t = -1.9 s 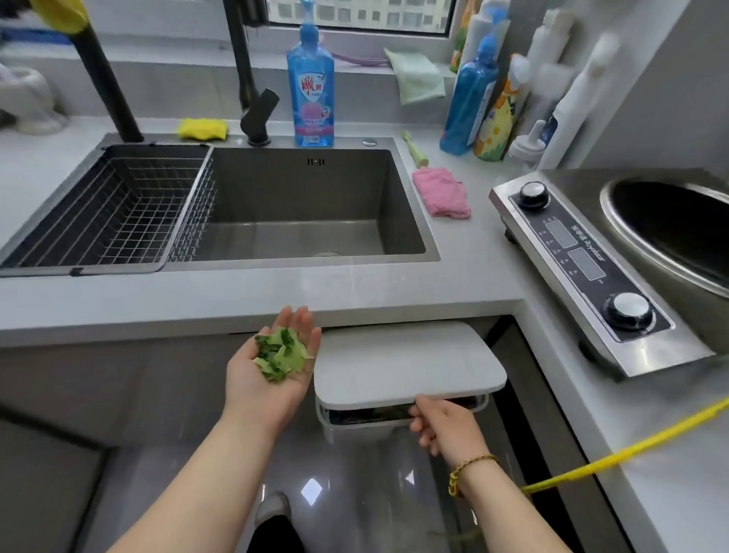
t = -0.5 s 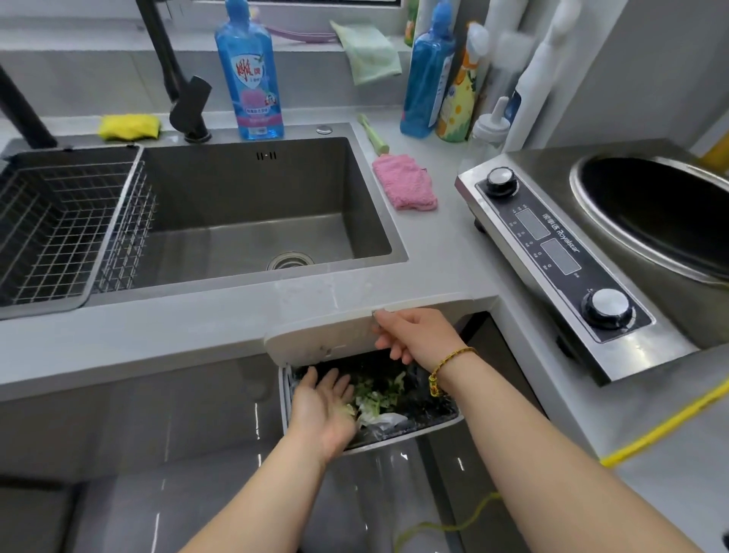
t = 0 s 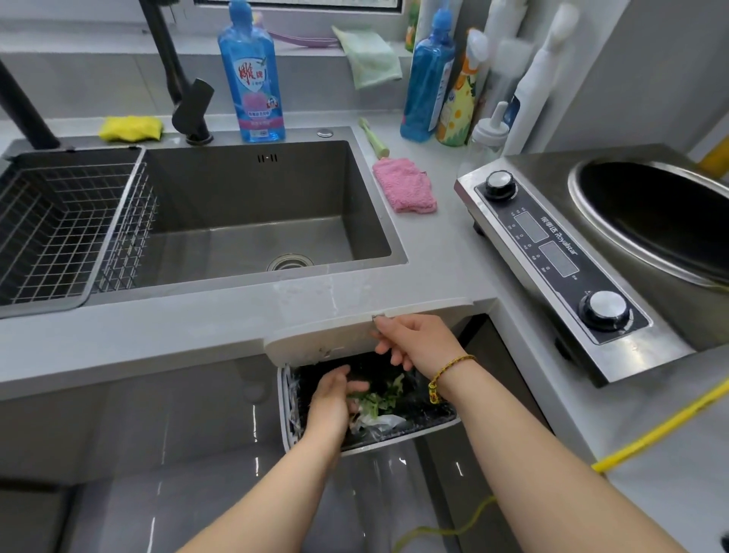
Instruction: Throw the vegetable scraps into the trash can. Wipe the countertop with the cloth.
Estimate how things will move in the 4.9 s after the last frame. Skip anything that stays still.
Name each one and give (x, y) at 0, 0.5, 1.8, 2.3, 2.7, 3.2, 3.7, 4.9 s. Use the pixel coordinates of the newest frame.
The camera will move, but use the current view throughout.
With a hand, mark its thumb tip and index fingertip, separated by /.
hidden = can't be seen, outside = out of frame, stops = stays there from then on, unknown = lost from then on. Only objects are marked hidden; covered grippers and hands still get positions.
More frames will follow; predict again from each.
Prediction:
white trash can lid: (362, 334) (365, 333) (380, 370) (374, 385) stops
pink cloth: (404, 185) (404, 185) (404, 185) (404, 185) (404, 185) (393, 172) (376, 228) (402, 246)
left hand: (342, 376)/(351, 365) (379, 409)/(397, 359) (335, 434)/(329, 399) (336, 456)/(330, 425) (275, 297)/(274, 285) (278, 276)/(275, 278) (280, 270)/(274, 274) (278, 269)/(267, 279)
right hand: (372, 314)/(369, 335) (373, 318)/(377, 342) (391, 415)/(387, 437) (398, 433)/(407, 471) (398, 285)/(398, 278) (392, 190)/(398, 180) (381, 243)/(373, 242) (400, 261)/(411, 248)

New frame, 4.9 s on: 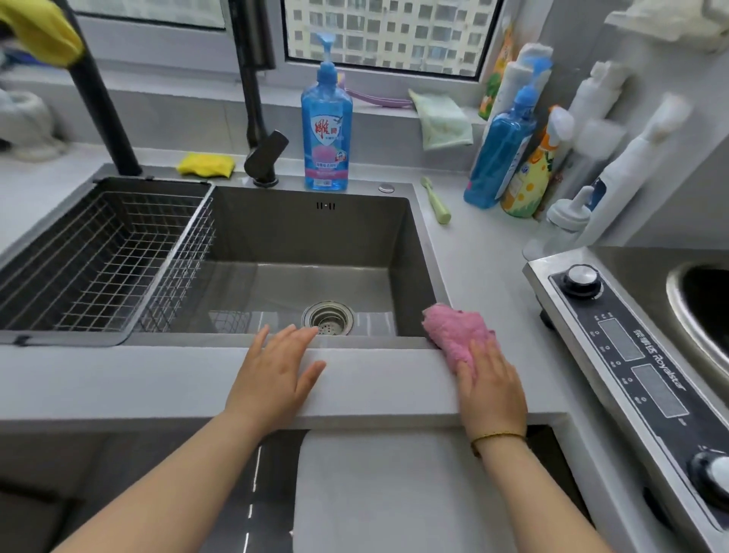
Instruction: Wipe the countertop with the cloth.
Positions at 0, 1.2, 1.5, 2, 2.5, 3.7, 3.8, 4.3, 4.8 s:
pink cloth: (458, 334) (161, 337) (190, 337) (77, 322) outside outside outside outside (47, 155)
left hand: (320, 344)/(305, 344) (16, 355)/(40, 358) (5, 362)/(38, 362) outside outside outside outside outside outside
right hand: (456, 355)/(466, 333) (132, 358)/(176, 346) (161, 356)/(204, 352) (39, 344)/(91, 333) outside outside outside outside (51, 174)/(61, 157)

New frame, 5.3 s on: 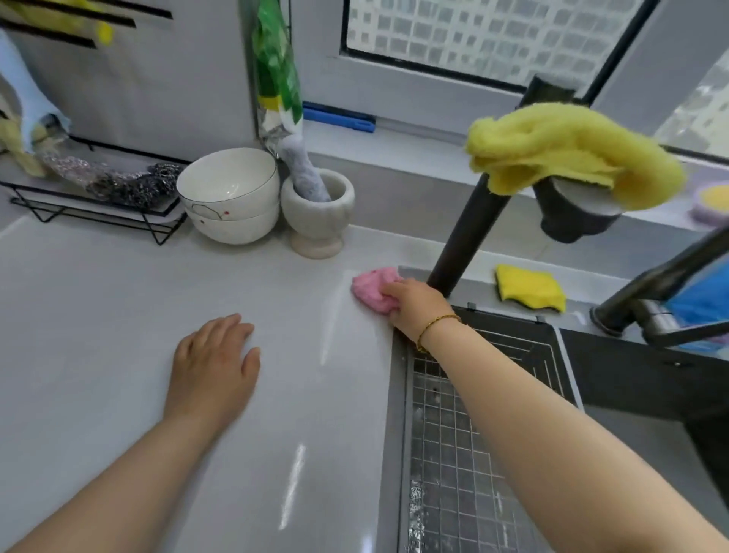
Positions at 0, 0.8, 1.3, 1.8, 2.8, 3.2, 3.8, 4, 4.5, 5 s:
pink cloth: (378, 290) (623, 324) (602, 264) (501, 293) (604, 353) outside outside outside outside outside
yellow sponge: (530, 287) (541, 291) (547, 232) (533, 234) (527, 281) (521, 279) (521, 279) (521, 279) hidden hidden
blue dish soap bottle with pink and white label: (700, 302) (700, 302) (700, 302) (700, 302) (700, 302) (700, 302) (700, 302) (726, 292) outside (715, 257)
left hand: (258, 353)/(248, 349) (534, 282)/(535, 244) (544, 252)/(532, 208) (528, 251)/(519, 210) (529, 286)/(522, 247) (698, 356)/(695, 345) outside outside outside outside
right hand: (391, 303)/(379, 285) (633, 344)/(631, 312) (596, 303)/(596, 275) (491, 294)/(470, 279) (619, 369)/(601, 342) outside outside outside outside/(728, 333) outside

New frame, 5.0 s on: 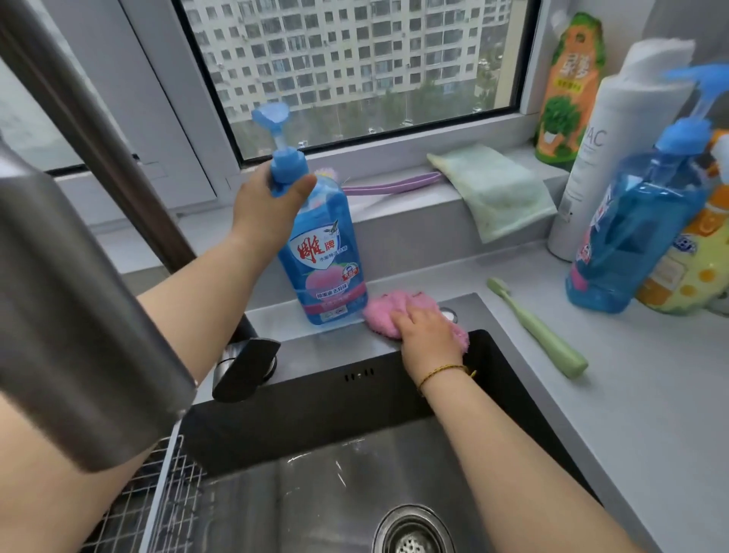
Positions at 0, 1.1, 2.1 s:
pink cloth: (410, 316) (460, 418) outside
blue dish soap bottle with pink and white label: (320, 250) (322, 267) (328, 280)
left hand: (307, 170)/(291, 162) (318, 207)/(278, 177) (615, 467)/(586, 400)
right hand: (403, 334)/(391, 300) (483, 441)/(461, 406) outside

